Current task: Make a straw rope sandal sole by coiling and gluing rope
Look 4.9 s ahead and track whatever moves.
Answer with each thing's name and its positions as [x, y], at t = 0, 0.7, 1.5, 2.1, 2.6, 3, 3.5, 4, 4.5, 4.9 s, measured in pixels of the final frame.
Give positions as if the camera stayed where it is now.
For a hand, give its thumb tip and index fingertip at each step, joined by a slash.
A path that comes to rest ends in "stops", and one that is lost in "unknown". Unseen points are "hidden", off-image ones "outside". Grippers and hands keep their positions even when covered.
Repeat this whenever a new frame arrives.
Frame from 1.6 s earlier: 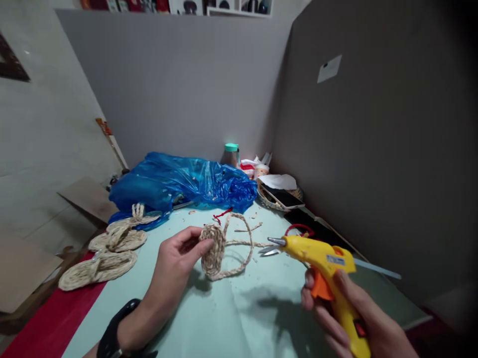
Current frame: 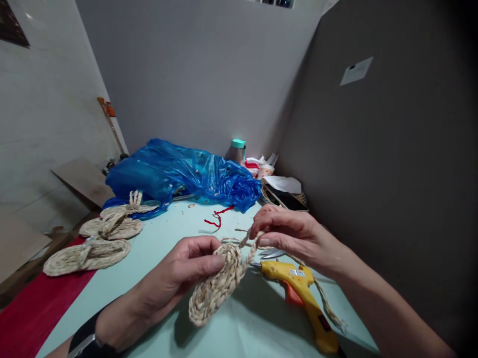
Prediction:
coiled straw rope sole with loose tail: [217, 283] [225, 288] [226, 297] [225, 302] [222, 299] [221, 287] [214, 274] [213, 274] stops
left hand: [229, 259]/[226, 259] [237, 274]/[231, 277] [237, 291]/[224, 291] [233, 305]/[230, 303] [233, 299]/[231, 297] [234, 279]/[232, 280] [227, 262]/[223, 264] [228, 260]/[229, 259] stops
right hand: [257, 238]/[254, 242] [248, 244]/[246, 248] [243, 265]/[239, 269] [242, 284]/[241, 256] [239, 279]/[239, 275] [237, 254]/[231, 263] [235, 291]/[226, 247] [231, 284]/[223, 248] [231, 280]/[220, 246] [230, 281]/[219, 250]

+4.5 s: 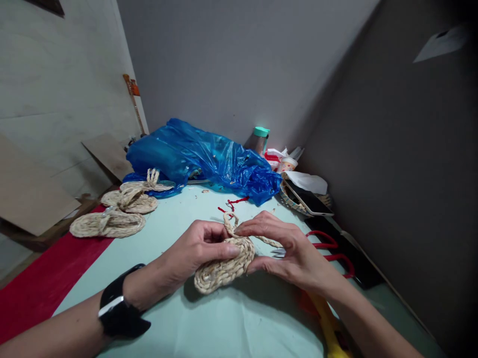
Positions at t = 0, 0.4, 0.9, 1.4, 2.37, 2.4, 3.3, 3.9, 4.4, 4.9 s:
coiled straw rope sole with loose tail: [225, 265] [223, 267] [229, 252] [229, 250] [233, 256] [233, 256] [250, 218] [230, 215] [220, 210] [219, 206]
left hand: [244, 251]/[243, 250] [245, 254]/[244, 252] [242, 232]/[238, 234] [239, 231]/[237, 233] [246, 243]/[241, 249] [246, 243]/[241, 249] [238, 223]/[234, 236] [233, 222]/[235, 209] [221, 217]/[215, 215] [217, 213]/[213, 214]
right hand: [246, 277]/[237, 238] [246, 277]/[235, 242] [248, 262]/[236, 211] [243, 252]/[235, 211] [247, 239]/[239, 251] [247, 239]/[240, 252] [283, 202]/[268, 206] [255, 223]/[244, 217] [288, 199]/[275, 201] [323, 186]/[318, 205]

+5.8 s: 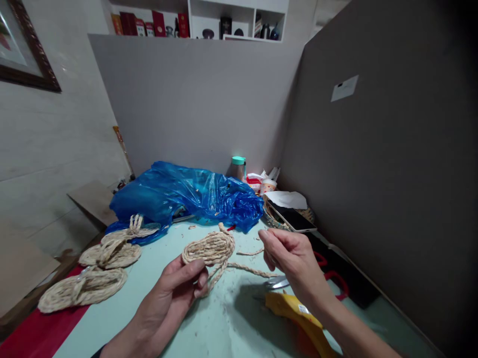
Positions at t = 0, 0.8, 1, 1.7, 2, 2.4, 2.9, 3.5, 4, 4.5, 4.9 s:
coiled straw rope sole with loose tail: [209, 249] [208, 249] [208, 248] [215, 275] [215, 271] [216, 271] [218, 277] [224, 260] [222, 261] [234, 241] [231, 246]
left hand: [208, 258]/[207, 256] [209, 261]/[207, 257] [208, 258]/[208, 252] [219, 269]/[226, 259] [219, 266]/[220, 266] [227, 277]/[225, 275] [225, 288]/[226, 286] [201, 250]/[216, 247] [233, 297]/[226, 248] [226, 278]/[227, 269] [214, 267]/[223, 263]
right hand: [262, 230]/[281, 263] [259, 238]/[269, 274] [240, 270]/[245, 274] [233, 258]/[229, 243] [223, 278]/[228, 242] [226, 275]/[232, 239] [229, 274]/[233, 238] [236, 250]/[246, 229] [236, 249]/[239, 234] [244, 238]/[248, 227] [243, 241]/[244, 231]

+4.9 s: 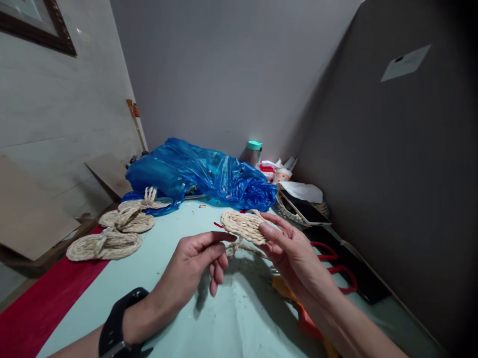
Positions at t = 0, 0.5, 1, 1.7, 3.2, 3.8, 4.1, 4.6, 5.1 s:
coiled straw rope sole with loose tail: [246, 226] [245, 228] [244, 232] [235, 237] [247, 224] [247, 226] [222, 241] [218, 243] [220, 248]
left hand: [228, 242]/[236, 240] [231, 248]/[237, 244] [229, 247]/[236, 249] [236, 251]/[239, 242] [259, 310]/[274, 331] [244, 252]/[238, 252] [231, 242]/[227, 227] [224, 242]/[223, 227] [227, 249]/[226, 233]
right hand: [261, 222]/[259, 213] [258, 224]/[256, 215] [258, 227]/[255, 217] [253, 231]/[253, 217] [272, 219]/[274, 203] [268, 225]/[271, 212] [245, 259]/[243, 227] [249, 257]/[239, 227] [241, 274]/[241, 285]

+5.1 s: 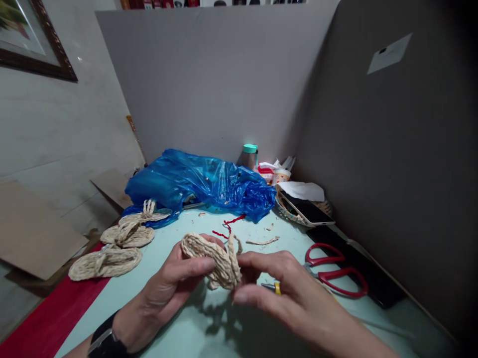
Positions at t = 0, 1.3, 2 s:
coiled straw rope sole with loose tail: [212, 261] [224, 271] [204, 250]
left hand: [218, 261]/[218, 244] [240, 291]/[240, 279] [228, 257]/[229, 250]
right hand: [234, 287]/[237, 298] [275, 221]/[275, 198] [257, 193]/[256, 171]

